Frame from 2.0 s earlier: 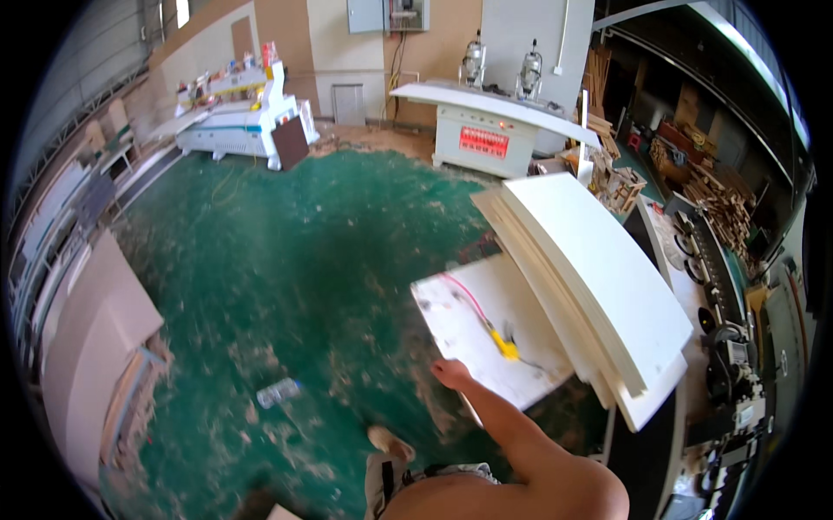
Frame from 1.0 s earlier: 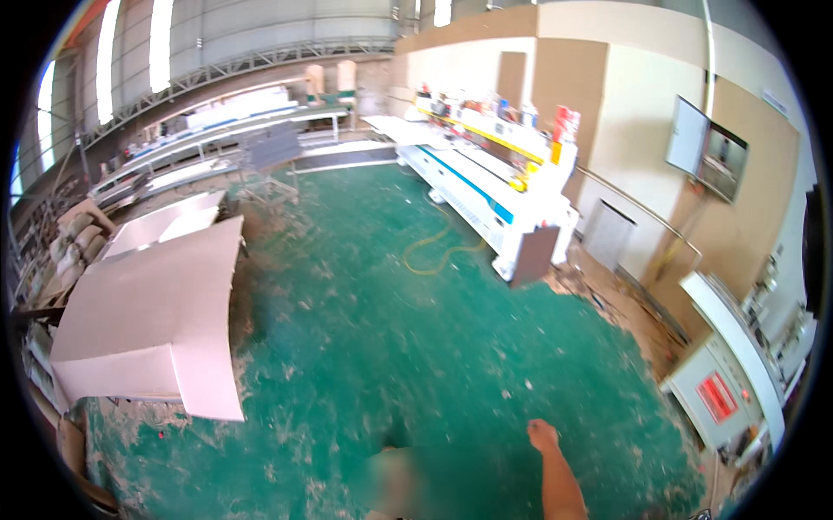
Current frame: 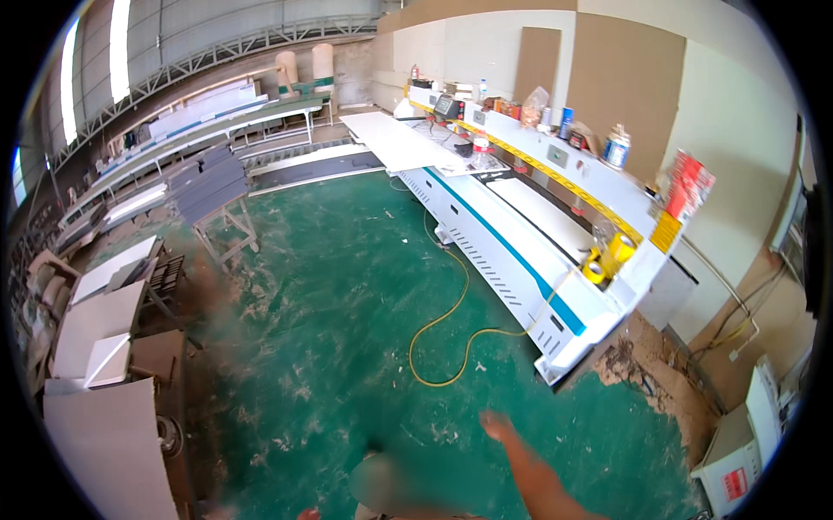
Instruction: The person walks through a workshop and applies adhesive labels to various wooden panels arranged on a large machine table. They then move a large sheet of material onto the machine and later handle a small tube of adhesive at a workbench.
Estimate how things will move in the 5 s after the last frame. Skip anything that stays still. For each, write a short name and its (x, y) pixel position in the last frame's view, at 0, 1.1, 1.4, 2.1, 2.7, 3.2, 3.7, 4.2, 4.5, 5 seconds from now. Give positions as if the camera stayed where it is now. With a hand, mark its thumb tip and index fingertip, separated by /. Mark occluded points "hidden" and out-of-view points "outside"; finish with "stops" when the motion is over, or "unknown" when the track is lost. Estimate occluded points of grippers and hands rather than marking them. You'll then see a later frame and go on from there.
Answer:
silver utility knife blade: hidden hidden hidden hidden hidden hidden hidden hidden (448, 178) (485, 173)
left hand: (322, 516)/(321, 518) (386, 185)/(387, 184) (395, 154)/(394, 149) (455, 144)/(459, 142) (459, 157)/(463, 155) (454, 154)/(454, 150) (446, 169)/(452, 172) (450, 168)/(459, 169) (449, 157)/(454, 156) (442, 148)/(443, 146)
right hand: (481, 421)/(482, 415) (438, 193)/(438, 192) (444, 227)/(449, 231) (434, 206)/(434, 208) (454, 187)/(455, 187) (449, 182)/(450, 183) (441, 187)/(444, 188) (442, 187)/(443, 188) (447, 179)/(447, 178) (484, 173)/(486, 173)

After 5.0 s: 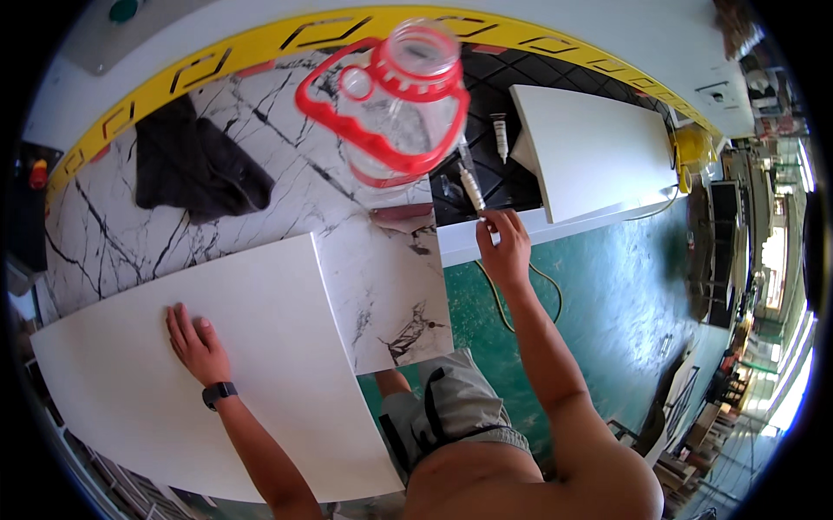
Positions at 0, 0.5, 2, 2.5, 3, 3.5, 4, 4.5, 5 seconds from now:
silver utility knife blade: (483, 220) hidden (457, 396) (459, 411) (477, 380) (477, 370) (519, 379) (590, 391) (607, 392)
silver utility knife blade: hidden hidden hidden (369, 290) (369, 290) (370, 297) (504, 370) (595, 427) (627, 458)
left hand: (202, 321)/(179, 305) (198, 321)/(178, 306) (454, 401)/(445, 392) (467, 421)/(464, 420) (358, 310)/(358, 309) (368, 291)/(364, 287) (491, 375)/(479, 368) (579, 435)/(568, 438) (610, 466)/(603, 472)
right hand: (485, 225)/(484, 216) (476, 169)/(485, 169) (464, 411)/(464, 408) (466, 422)/(464, 420) (477, 386)/(478, 386) (476, 376)/(477, 377) (510, 383)/(514, 375) (591, 403)/(594, 400) (600, 405)/(603, 404)

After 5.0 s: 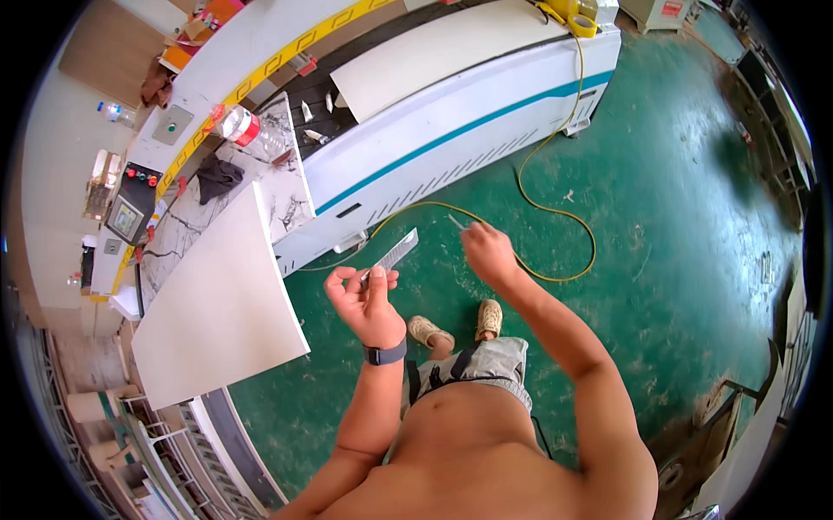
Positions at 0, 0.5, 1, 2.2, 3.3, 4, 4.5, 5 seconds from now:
silver utility knife blade: (458, 224) (401, 245) (383, 267) (382, 280) (389, 300) (386, 300) (402, 335) (383, 302)
silver utility knife blade: (394, 253) (418, 263) (407, 281) (367, 302) (439, 244) (432, 252) (396, 319) (364, 323)
left hand: (378, 270)/(354, 267) (398, 288)/(378, 281) (378, 275)/(402, 264) (388, 310)/(395, 304) (390, 324)/(397, 313) (387, 327)/(392, 314) (392, 324)/(417, 335) (386, 329)/(397, 323)
right hand: (470, 248)/(468, 243) (416, 267)/(410, 266) (409, 283)/(402, 282) (418, 305)/(389, 290) (459, 256)/(448, 244) (453, 264)/(449, 259) (409, 318)/(404, 312) (408, 316)/(388, 314)

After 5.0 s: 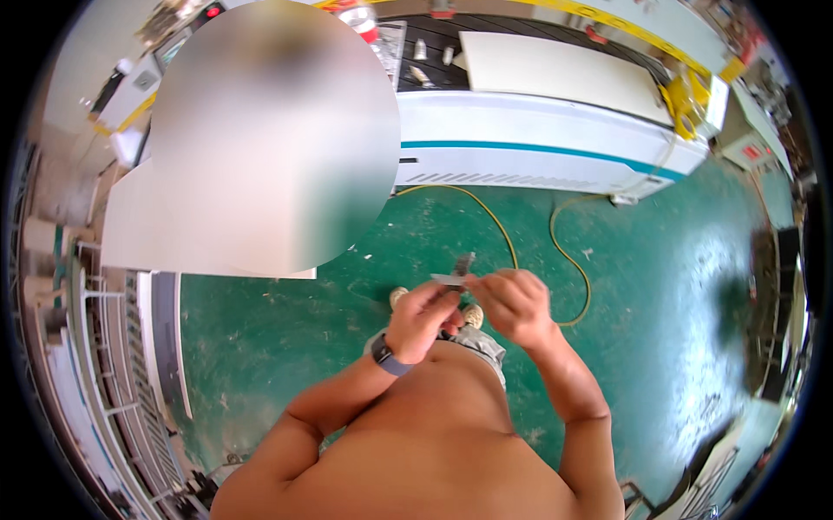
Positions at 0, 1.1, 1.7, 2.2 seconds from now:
silver utility knife blade: (462, 266) (471, 270) (475, 235) (480, 248)
silver utility knife blade: (449, 279) (486, 250) (493, 257) (504, 246)
left hand: (455, 294)/(463, 293) (468, 273)/(466, 270) (462, 250)/(465, 264) (466, 262)/(462, 264)
right hand: (486, 292)/(477, 282) (490, 278)/(490, 261) (495, 270)/(497, 271) (505, 265)/(503, 262)

